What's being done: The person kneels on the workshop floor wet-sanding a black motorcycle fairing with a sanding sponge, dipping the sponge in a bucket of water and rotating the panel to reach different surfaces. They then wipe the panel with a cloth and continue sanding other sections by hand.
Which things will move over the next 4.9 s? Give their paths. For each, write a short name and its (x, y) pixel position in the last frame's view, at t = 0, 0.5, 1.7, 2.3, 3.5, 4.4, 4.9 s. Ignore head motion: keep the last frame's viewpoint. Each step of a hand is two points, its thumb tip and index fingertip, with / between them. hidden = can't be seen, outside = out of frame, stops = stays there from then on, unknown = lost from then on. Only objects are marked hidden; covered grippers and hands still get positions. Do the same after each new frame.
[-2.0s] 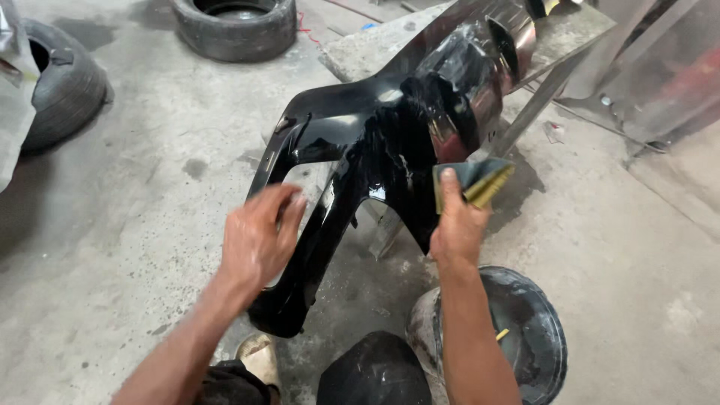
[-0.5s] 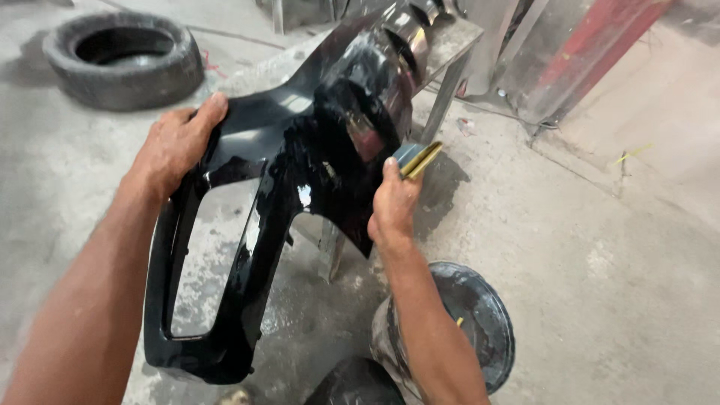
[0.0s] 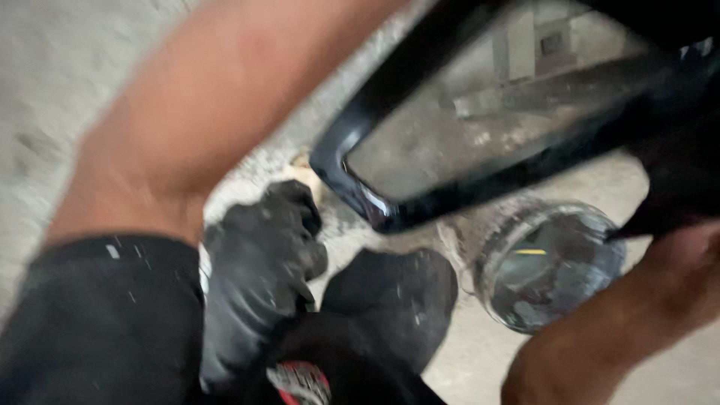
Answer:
folded gray and yellow sanding pad: outside outside outside outside outside (527, 361) (286, 321)
right hand: outside/(714, 175) outside outside outside outside/(704, 226) (520, 324)/(505, 322) (288, 326)/(281, 317)

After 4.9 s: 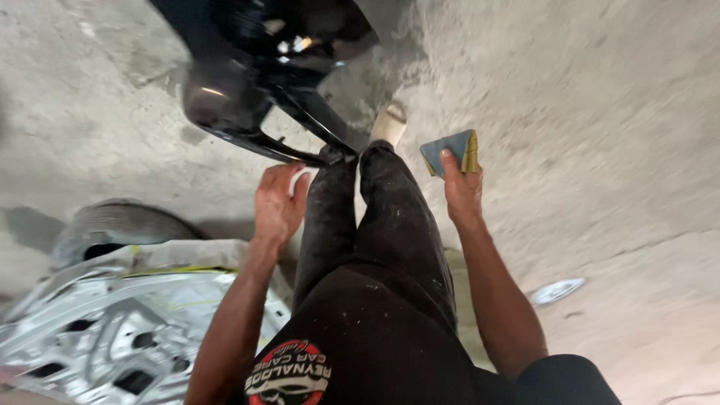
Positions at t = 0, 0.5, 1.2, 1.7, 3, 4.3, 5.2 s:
folded gray and yellow sanding pad: (450, 154) (437, 193) (364, 191) (345, 144) (317, 165) (308, 150) (320, 150)
left hand: (302, 175)/(298, 165) (290, 142)/(288, 112) (245, 89)/(283, 54) (232, 80)/(277, 70) (269, 153)/(271, 140) (278, 158)/(281, 145) (274, 151)/(274, 134)
right hand: (450, 156)/(450, 153) (434, 198)/(435, 188) (365, 188)/(366, 181) (344, 143)/(333, 136) (315, 170)/(330, 150) (295, 161)/(303, 140) (316, 160)/(320, 136)

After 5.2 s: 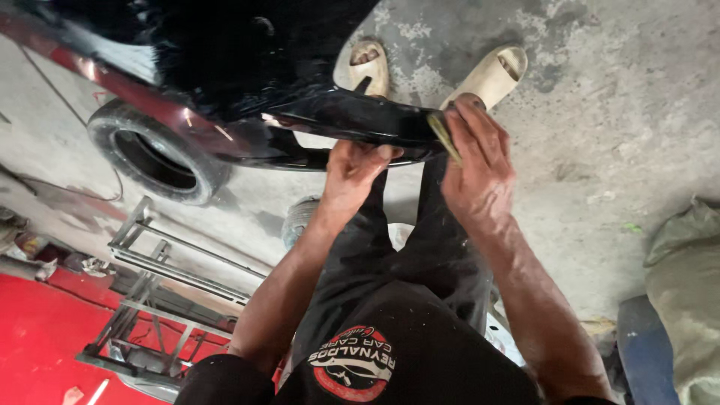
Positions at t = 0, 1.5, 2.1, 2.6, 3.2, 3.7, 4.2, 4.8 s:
folded gray and yellow sanding pad: (447, 133) (452, 126) (459, 127) (391, 104) (352, 108) (346, 95) (363, 120) (345, 117)
left hand: (387, 151)/(384, 129) (358, 144)/(358, 119) (360, 146)/(360, 121) (367, 145)/(360, 124) (393, 148)/(397, 126) (399, 153)/(397, 141) (130, 119)/(129, 91) outside
right hand: (445, 148)/(440, 114) (422, 155)/(413, 116) (418, 156)/(406, 120) (383, 149)/(365, 104) (325, 144)/(333, 90) (330, 140)/(337, 83) (327, 148)/(330, 90) (293, 142)/(314, 84)

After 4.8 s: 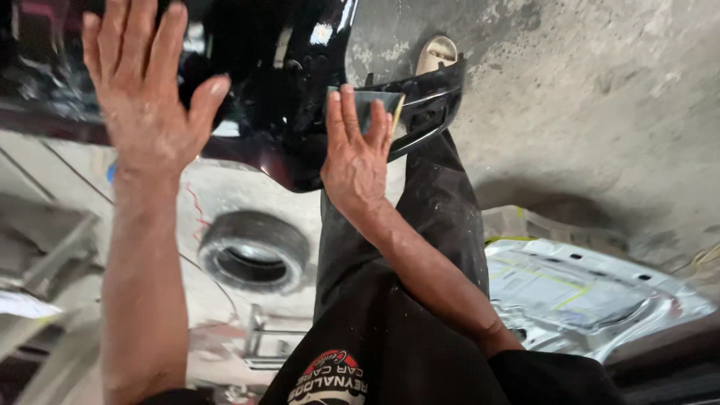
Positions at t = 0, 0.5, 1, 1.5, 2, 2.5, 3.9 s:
folded gray and yellow sanding pad: (369, 110) (380, 71) (391, 24) (357, 40) (350, 6) (350, 49) (344, 95)
left hand: (219, 80)/(172, 10) (188, 105)/(154, 17) (192, 101)/(155, 13) (197, 101)/(157, 14) (197, 99)/(152, 14) (193, 101)/(154, 15) (191, 102)/(150, 16)
right hand: (342, 151)/(338, 97) (352, 116)/(350, 57) (366, 77)/(351, 12) (347, 60)/outside (333, 57)/outside (349, 72)/(323, 4) (332, 122)/(325, 60)

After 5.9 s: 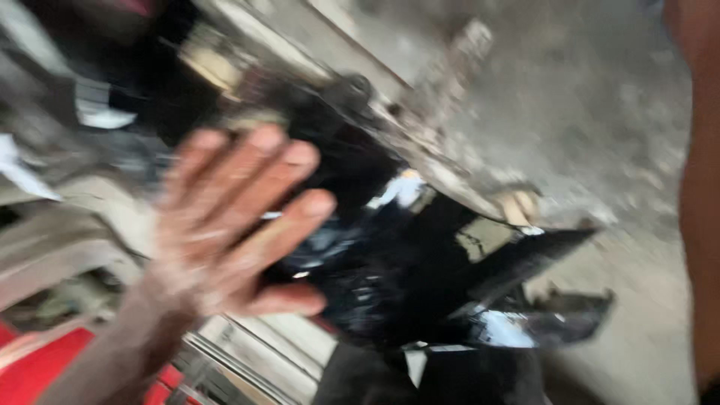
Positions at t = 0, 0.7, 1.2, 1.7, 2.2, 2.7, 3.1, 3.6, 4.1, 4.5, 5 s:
folded gray and yellow sanding pad: hidden hidden hidden hidden (576, 311) outside outside outside (465, 358) (509, 363) (531, 371)
purple cloth: hidden hidden hidden hidden (597, 254) (671, 330) outside (278, 287) (437, 162) (533, 208) (371, 244)
gray water bucket: hidden (624, 211) (619, 230) stops
left hand: (318, 306)/(324, 188) (323, 324)/(329, 206) unknown
right hand: (622, 18)/outside (574, 267)/(582, 258) (593, 216)/(612, 209) (600, 175)/(612, 182) (606, 274)/(604, 287) (670, 386)/(666, 399) outside (420, 394)/(425, 376) (509, 325)/(506, 314) (568, 339)/(549, 316) (567, 383)/(574, 376)

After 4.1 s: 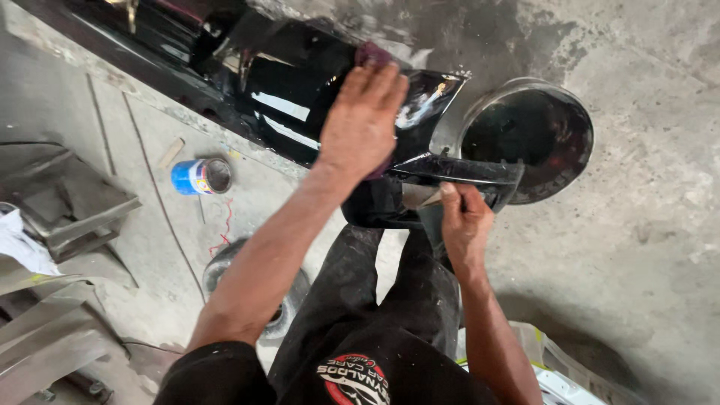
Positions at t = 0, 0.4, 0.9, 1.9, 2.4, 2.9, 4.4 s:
folded gray and yellow sanding pad: (434, 225) (468, 229) (481, 222) (500, 183) (466, 186) (431, 183) (524, 168)
purple cloth: (374, 73) (435, 89) (345, 118) (336, 95) (335, 96) (334, 95) (344, 78)
left hand: (385, 113)/(398, 80) (442, 134)/(443, 109) (327, 176)/(349, 148) (338, 152)/(342, 125) (337, 152)/(343, 127) (336, 154)/(340, 130) (340, 144)/(352, 122)
right hand: (452, 184)/(451, 184) (495, 189)/(483, 185) (504, 219)/(509, 214) (471, 197)/(467, 170) (438, 203)/(432, 167) (403, 202)/(415, 159) (522, 178)/(521, 160)

